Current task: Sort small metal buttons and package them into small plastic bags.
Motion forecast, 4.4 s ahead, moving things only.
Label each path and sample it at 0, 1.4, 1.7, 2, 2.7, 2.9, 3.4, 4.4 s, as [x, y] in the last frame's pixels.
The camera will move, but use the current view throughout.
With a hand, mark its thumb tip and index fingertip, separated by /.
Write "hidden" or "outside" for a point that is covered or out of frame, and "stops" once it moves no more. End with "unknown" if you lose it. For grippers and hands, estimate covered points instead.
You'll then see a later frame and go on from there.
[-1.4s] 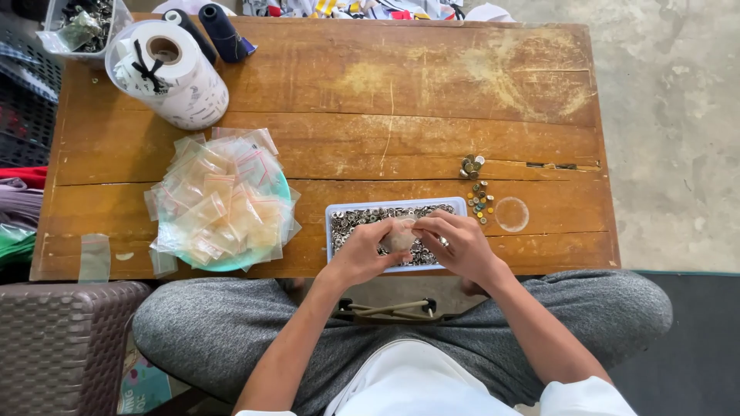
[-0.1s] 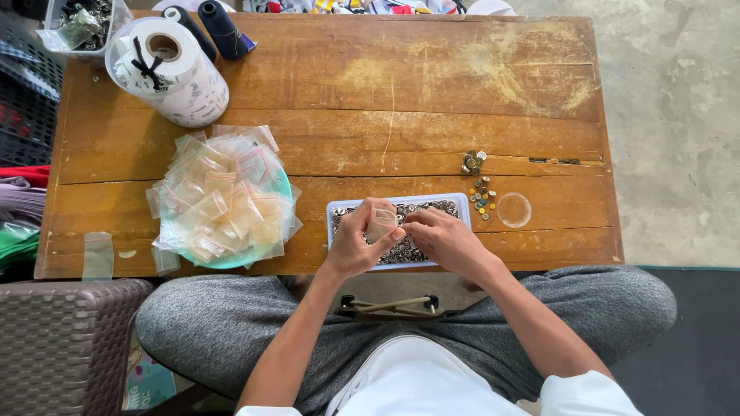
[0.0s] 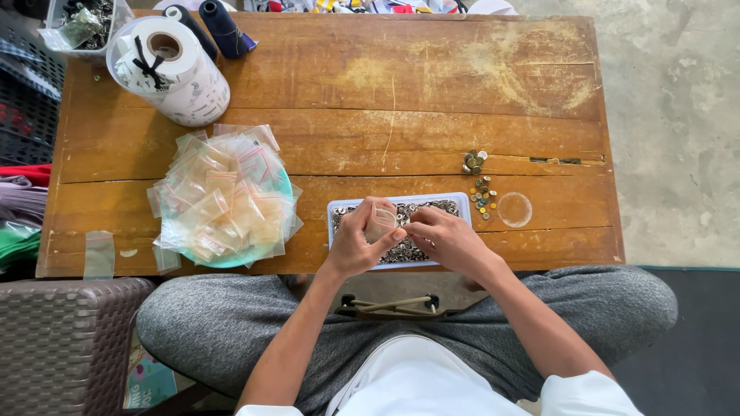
small clear zip bag: [380, 224] [395, 228] stops
right hand: [415, 235]/[414, 237] [415, 223]/[409, 214] [407, 242]/[400, 223] [409, 241]/[409, 241] [419, 226]/[403, 211] [421, 221]/[409, 213] [415, 224]/[409, 221] [415, 234]/[413, 231]

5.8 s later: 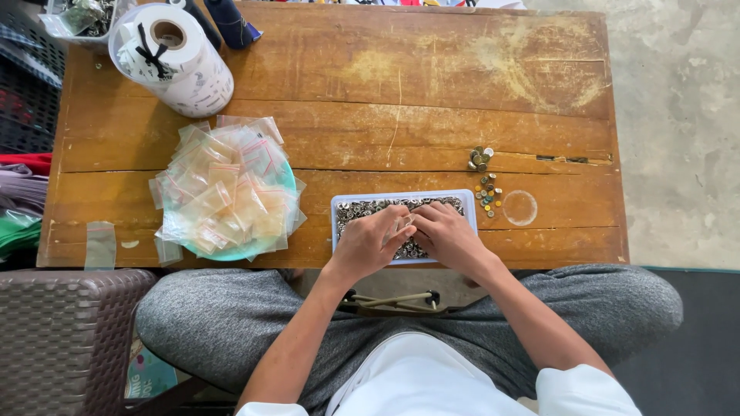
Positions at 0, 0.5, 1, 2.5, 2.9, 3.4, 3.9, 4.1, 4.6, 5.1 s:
left hand: [410, 230]/[407, 219] [412, 230]/[400, 216] [418, 240]/[413, 218] [412, 233]/[411, 222] [420, 239]/[412, 203] [418, 233]/[408, 205] [419, 233]/[407, 204] [416, 229]/[405, 206] [416, 234]/[406, 208] [417, 232]/[401, 212]
right hand: [413, 232]/[417, 230] [420, 218]/[414, 214] [415, 229]/[416, 222] [427, 212]/[421, 213] [418, 221]/[411, 224] [418, 223]/[411, 220] [425, 212]/[420, 208] [418, 225]/[412, 209] [421, 227]/[418, 232] [427, 221]/[413, 219]

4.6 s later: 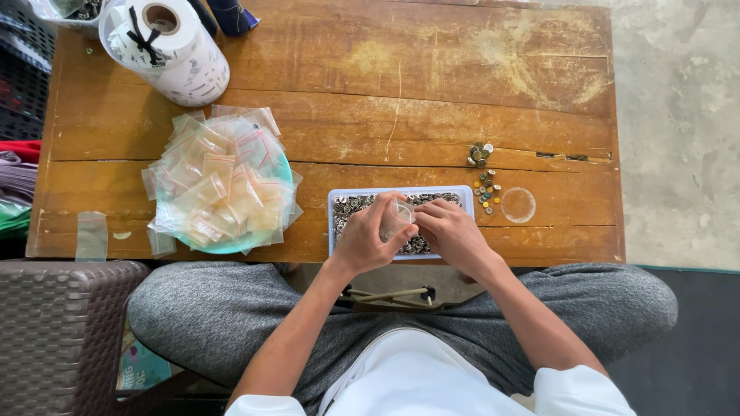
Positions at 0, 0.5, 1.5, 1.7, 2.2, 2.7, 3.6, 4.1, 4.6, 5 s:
small clear zip bag: [397, 218] [398, 220] [391, 214] [393, 214] [400, 222] [409, 218] [395, 200] [399, 219] [400, 209] [398, 199]
left hand: [416, 230]/[407, 203] [417, 228]/[401, 208] [412, 218]/[403, 204] [414, 222]/[401, 204] [416, 231]/[405, 211] [414, 236]/[413, 211] [407, 220]/[396, 192] [415, 225]/[398, 208] [412, 225]/[402, 203] [404, 218]/[399, 199]
right hand: [420, 223]/[418, 228] [427, 217]/[414, 215] [423, 220]/[419, 221] [424, 218]/[419, 218] [418, 220]/[413, 215] [423, 212]/[416, 209] [418, 220]/[413, 215] [422, 211]/[422, 202] [418, 218]/[421, 209] [411, 228]/[413, 225]

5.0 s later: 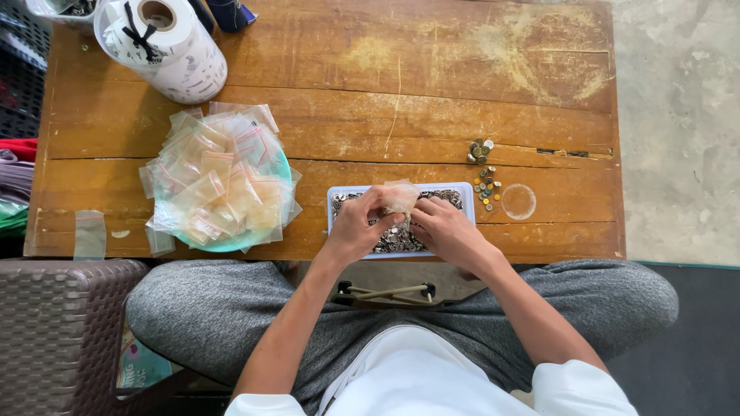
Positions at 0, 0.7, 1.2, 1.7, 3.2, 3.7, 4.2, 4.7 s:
small clear zip bag: [398, 198] [392, 212] [397, 214] [398, 198] [405, 223] [404, 209] [400, 221] [396, 218]
left hand: [404, 217]/[398, 197] [410, 220]/[396, 196] [412, 223]/[402, 201] [410, 225]/[399, 188] [422, 237]/[415, 217] [414, 228]/[403, 207] [416, 238]/[411, 216] [413, 227]/[403, 207]
right hand: [411, 227]/[413, 223] [421, 208]/[414, 202] [428, 199]/[416, 196] [408, 229]/[407, 218] [414, 213]/[415, 207] [414, 215]/[420, 209] [419, 224]/[419, 225] [426, 217]/[415, 217]

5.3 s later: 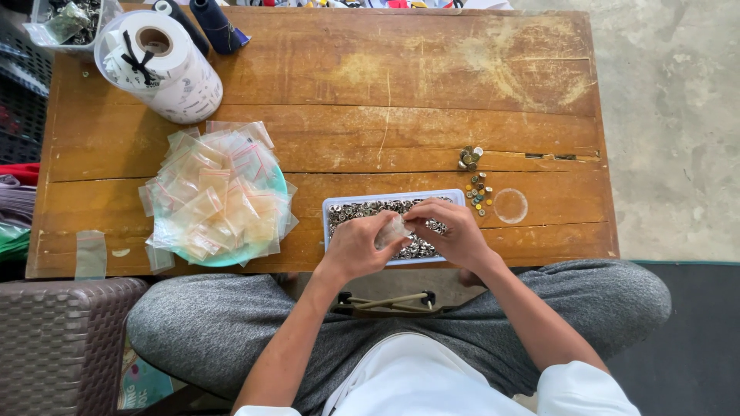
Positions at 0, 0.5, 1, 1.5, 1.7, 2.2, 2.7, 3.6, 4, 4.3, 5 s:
small clear zip bag: [393, 230] [390, 218] [391, 210] [387, 220] [388, 220] [383, 223] [392, 232] [405, 229] [395, 225] stops
left hand: [408, 240]/[398, 221] [411, 227]/[402, 216] [400, 229]/[391, 210] [404, 231]/[393, 214] [404, 229]/[392, 212] [397, 230]/[388, 217] [403, 238]/[398, 217] [406, 235]/[407, 217] [408, 228]/[402, 210] [407, 223]/[397, 208] [408, 229]/[399, 209]
right hand: [410, 225]/[405, 219] [411, 232]/[407, 218] [412, 229]/[410, 229] [410, 226]/[407, 221] [413, 227]/[406, 221] [410, 227]/[416, 225] [410, 221]/[415, 213] [423, 215]/[419, 214] [423, 215]/[417, 216] [421, 215]/[415, 216] [419, 225]/[414, 221]

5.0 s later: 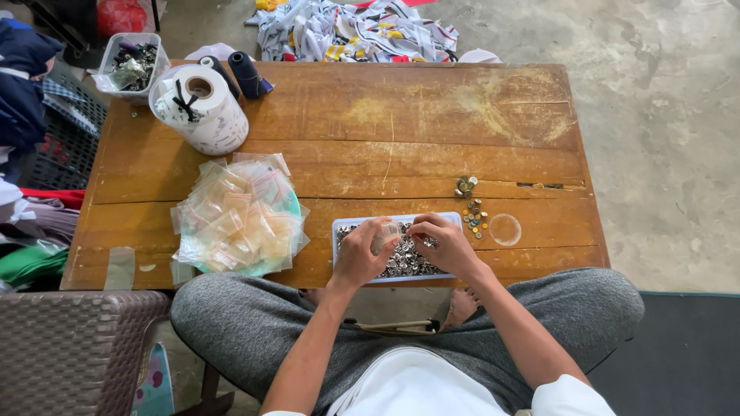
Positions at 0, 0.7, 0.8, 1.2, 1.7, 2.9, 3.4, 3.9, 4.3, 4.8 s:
small clear zip bag: [386, 236] [388, 236] [389, 237] [389, 236] [393, 241] [394, 247] [394, 249] [390, 238] [391, 228] [379, 229]
left hand: [402, 240]/[393, 222] [402, 242]/[394, 225] [401, 242]/[395, 226] [403, 241]/[395, 224] [404, 249]/[399, 226] [400, 246]/[404, 234] [410, 252]/[404, 237] [410, 252]/[396, 227] [398, 247]/[391, 224] [394, 242]/[378, 233]
right hand: [413, 238]/[407, 234] [416, 238]/[410, 235] [417, 238]/[410, 234] [419, 241]/[409, 235] [413, 239]/[407, 234] [408, 239]/[409, 230] [404, 246]/[406, 237] [405, 240]/[399, 236] [419, 226]/[411, 217] [406, 247]/[402, 243]

